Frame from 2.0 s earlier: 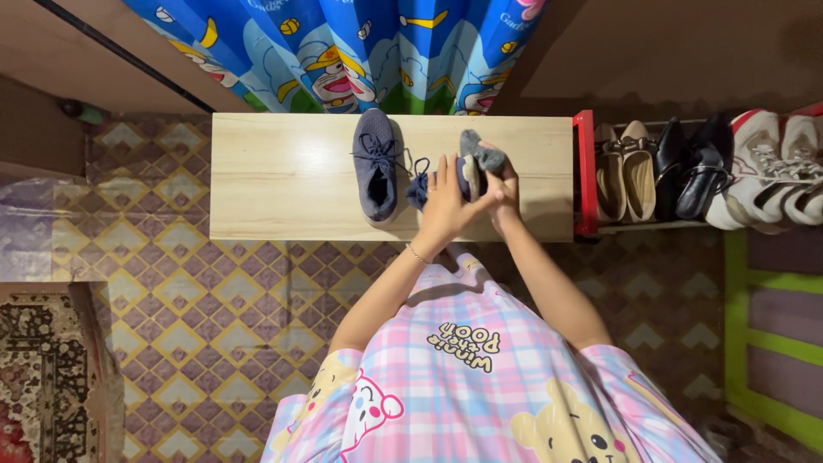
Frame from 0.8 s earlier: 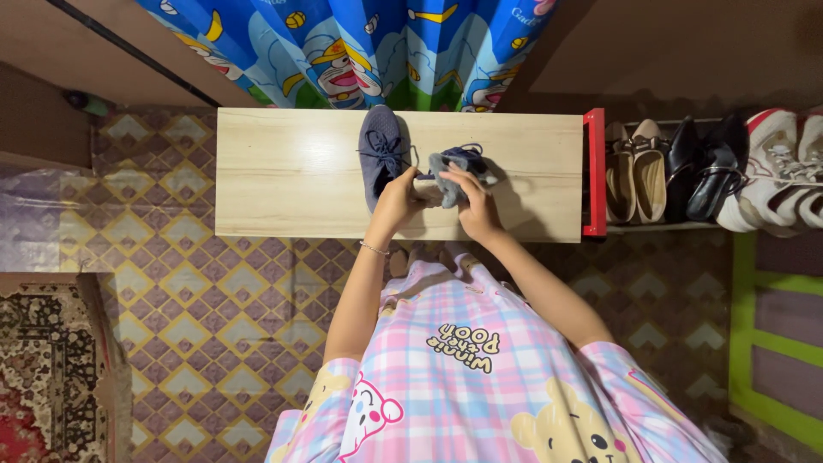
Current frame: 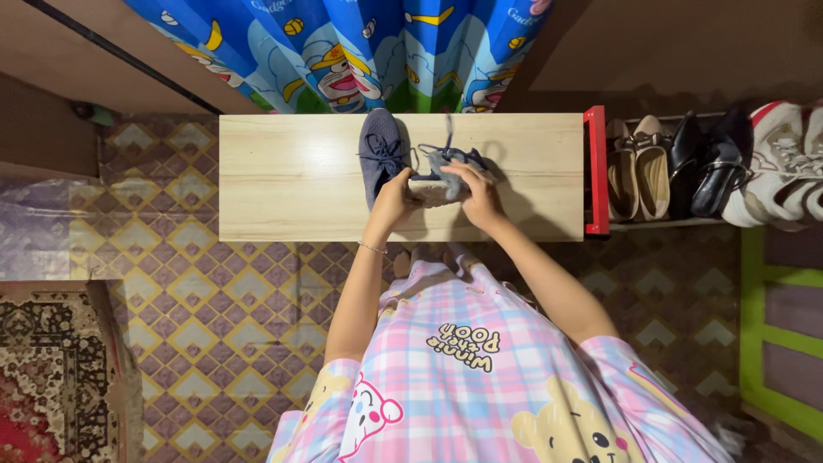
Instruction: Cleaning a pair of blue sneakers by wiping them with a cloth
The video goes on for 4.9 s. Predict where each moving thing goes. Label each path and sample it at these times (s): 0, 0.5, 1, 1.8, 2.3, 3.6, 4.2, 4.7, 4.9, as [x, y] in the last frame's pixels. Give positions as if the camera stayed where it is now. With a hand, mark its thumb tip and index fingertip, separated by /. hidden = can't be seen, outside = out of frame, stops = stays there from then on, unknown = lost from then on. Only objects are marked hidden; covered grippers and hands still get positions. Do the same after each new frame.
navy blue sneaker: [450, 180] [453, 178] [450, 178] [449, 183] [444, 183] [453, 187] [464, 181] [469, 180] [473, 180]
gray cloth: [450, 172] [486, 170] [454, 182] [459, 174] [471, 175] [488, 165] [482, 167] [503, 190] [505, 191]
left hand: [423, 205]/[419, 179] [425, 208]/[422, 182] [420, 207]/[419, 185] [420, 206]/[417, 182] [418, 209]/[415, 186] [454, 211]/[437, 157] [457, 167]/[462, 152] [443, 165]/[450, 151] [460, 182]/[438, 147]
right hand: [461, 185]/[439, 169] [503, 182]/[484, 163] [464, 192]/[444, 181] [471, 192]/[449, 169] [485, 193]/[463, 180] [501, 192]/[484, 168] [490, 183]/[474, 155] [513, 199]/[502, 177] [509, 194]/[506, 181]

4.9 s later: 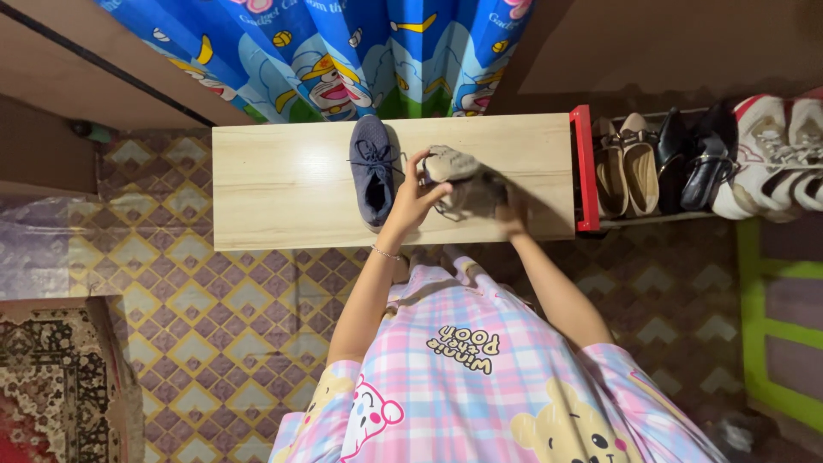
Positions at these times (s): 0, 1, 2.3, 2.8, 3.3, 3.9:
navy blue sneaker: [463, 180] [435, 188] [421, 196] [427, 179] [416, 182] [431, 187]
gray cloth: [496, 190] [451, 159] [417, 173] [479, 165] [427, 156] [476, 160]
left hand: [448, 182]/[426, 149] [425, 211]/[417, 182] [410, 212]/[403, 188] [406, 194]/[396, 191] [389, 182]/[390, 195] [404, 213]/[396, 193]
right hand: [500, 193]/[498, 180] [464, 171]/[451, 143] [431, 195]/[403, 181] [494, 177]/[479, 154] [444, 173]/[415, 150] [491, 162]/[475, 154]

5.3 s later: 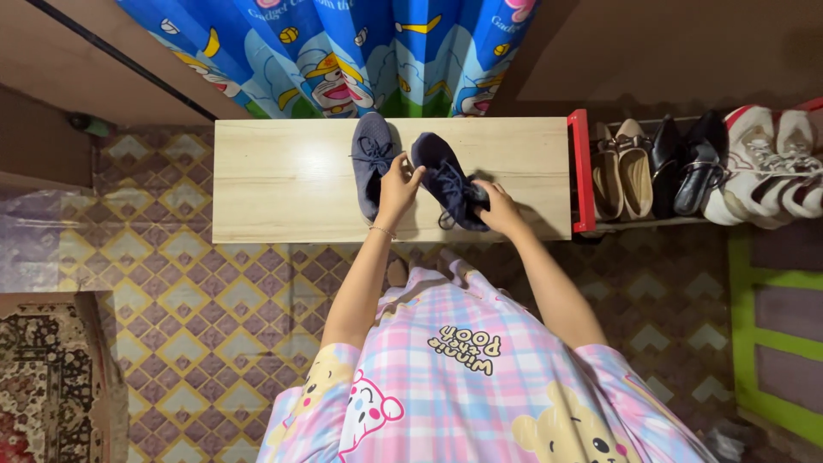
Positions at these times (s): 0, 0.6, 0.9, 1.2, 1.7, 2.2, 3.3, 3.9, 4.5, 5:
navy blue sneaker: [447, 181] [508, 171] stops
navy blue sneaker: [372, 163] [372, 167] [376, 168] [393, 174] [407, 182] [411, 185] [425, 194] stops
gray cloth: [478, 194] [530, 194] [530, 194] [537, 191] [553, 174] [513, 156] [424, 180] [471, 158] [416, 201] [455, 155]
left hand: [422, 166]/[406, 155] [404, 204]/[392, 188] [389, 194]/[389, 191] [395, 204]/[398, 203] [392, 192]/[389, 196] [405, 193]/[403, 197] [402, 198]/[417, 202] [397, 194]/[406, 204] stops
right hand: [476, 209]/[472, 181] [527, 201]/[537, 187] [524, 199]/[535, 188] [525, 190]/[544, 186] [547, 166]/[560, 155] [504, 164]/[510, 149] [438, 213]/[409, 194] [471, 182]/[458, 153] [423, 220]/[397, 204] [467, 174]/[452, 152]

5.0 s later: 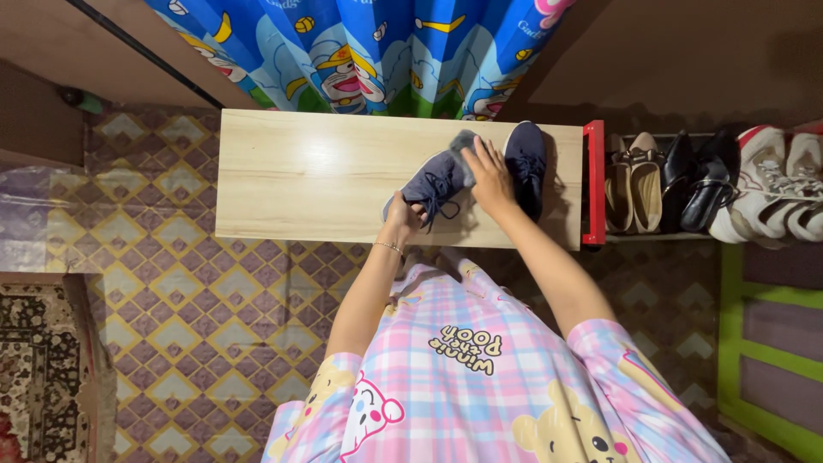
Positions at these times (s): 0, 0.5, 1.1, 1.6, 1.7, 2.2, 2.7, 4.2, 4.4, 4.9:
navy blue sneaker: [432, 184] [436, 186] [435, 178] [431, 181] [437, 180] [421, 185] [415, 194] [424, 188] [432, 187] [437, 180]
gray cloth: [464, 152] [443, 182] [433, 187] [455, 152] [441, 175] [478, 154] [430, 175] [482, 174] [444, 167] [472, 162]
left hand: [395, 188]/[410, 198] [395, 186]/[413, 197] [394, 188]/[412, 195] [395, 190]/[413, 197] [395, 189]/[410, 197] [415, 195]/[425, 206] [408, 208]/[418, 217] [416, 198]/[426, 209] [444, 218]/[441, 203] [453, 193]/[447, 215]
right hand: [475, 172]/[462, 149] [460, 198]/[437, 169] [444, 211]/[420, 190] [466, 183]/[447, 159] [444, 208]/[424, 187] [484, 166]/[480, 138] [436, 188]/[420, 177] [489, 192]/[482, 165] [453, 189]/[433, 166] [480, 184]/[465, 156]

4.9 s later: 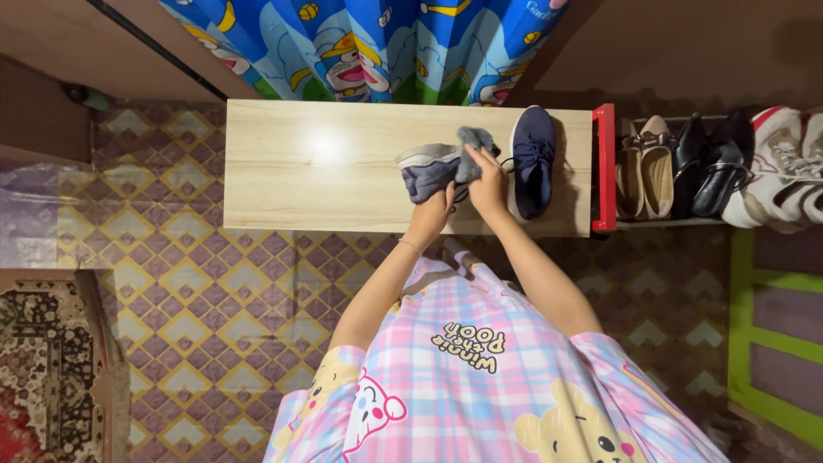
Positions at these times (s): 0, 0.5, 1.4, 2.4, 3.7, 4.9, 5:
navy blue sneaker: [437, 171] [444, 170] [446, 172] [450, 187] [441, 195] [430, 188] [427, 190]
gray cloth: [473, 152] [483, 158] [494, 165] [488, 154] [469, 157] [421, 190] [444, 178]
left hand: [454, 185]/[449, 207] [471, 186]/[457, 205] [467, 194]/[453, 194] [396, 178]/[426, 196] [433, 209]/[427, 212] [395, 169]/[398, 195] [397, 171]/[398, 196]
right hand: [482, 174]/[466, 145] [485, 178]/[474, 154] [502, 179]/[493, 156] [497, 175]/[481, 152] [483, 179]/[480, 129] [420, 225]/[414, 199] [445, 199]/[435, 189]

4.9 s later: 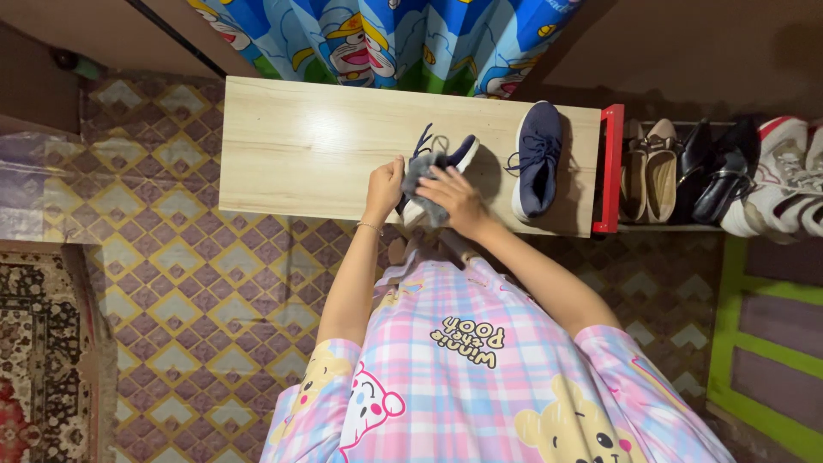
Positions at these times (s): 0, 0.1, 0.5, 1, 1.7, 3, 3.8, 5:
navy blue sneaker: [435, 180] [431, 182] [434, 181] [438, 182] [434, 181] [433, 178] [444, 152] [431, 138]
gray cloth: [426, 181] [449, 170] [475, 152] [487, 158] [485, 164] [470, 150] [492, 140] [449, 129]
left hand: [401, 158]/[401, 185] [402, 161]/[401, 186] [415, 158]/[412, 184] [413, 158]/[407, 187] [399, 160]/[393, 189] [415, 154]/[412, 181] [420, 129]/[438, 138] [404, 141]/[434, 129]
right hand: [422, 217]/[418, 190] [449, 192]/[440, 181] [489, 174]/[466, 148] [503, 181]/[484, 154] [501, 175]/[489, 146] [483, 168]/[461, 146] [502, 153]/[496, 123] [447, 146]/[452, 108]

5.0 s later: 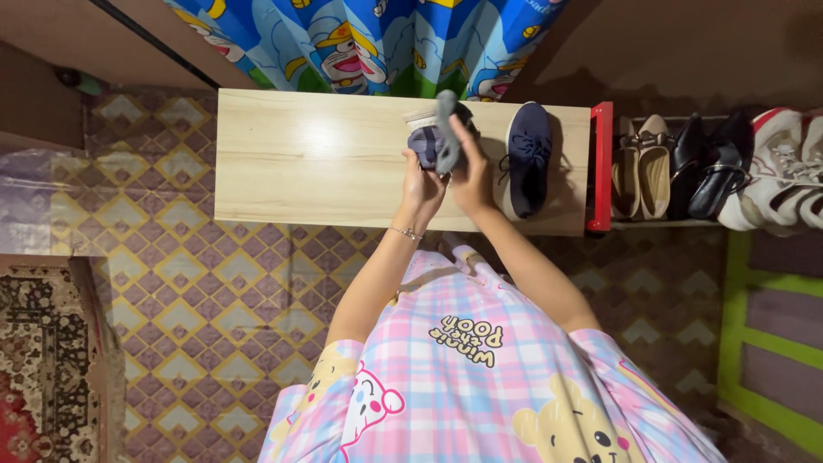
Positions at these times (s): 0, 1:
gray cloth: [446, 132] [470, 148]
right hand: [445, 149]/[449, 112] [467, 152]/[472, 120]

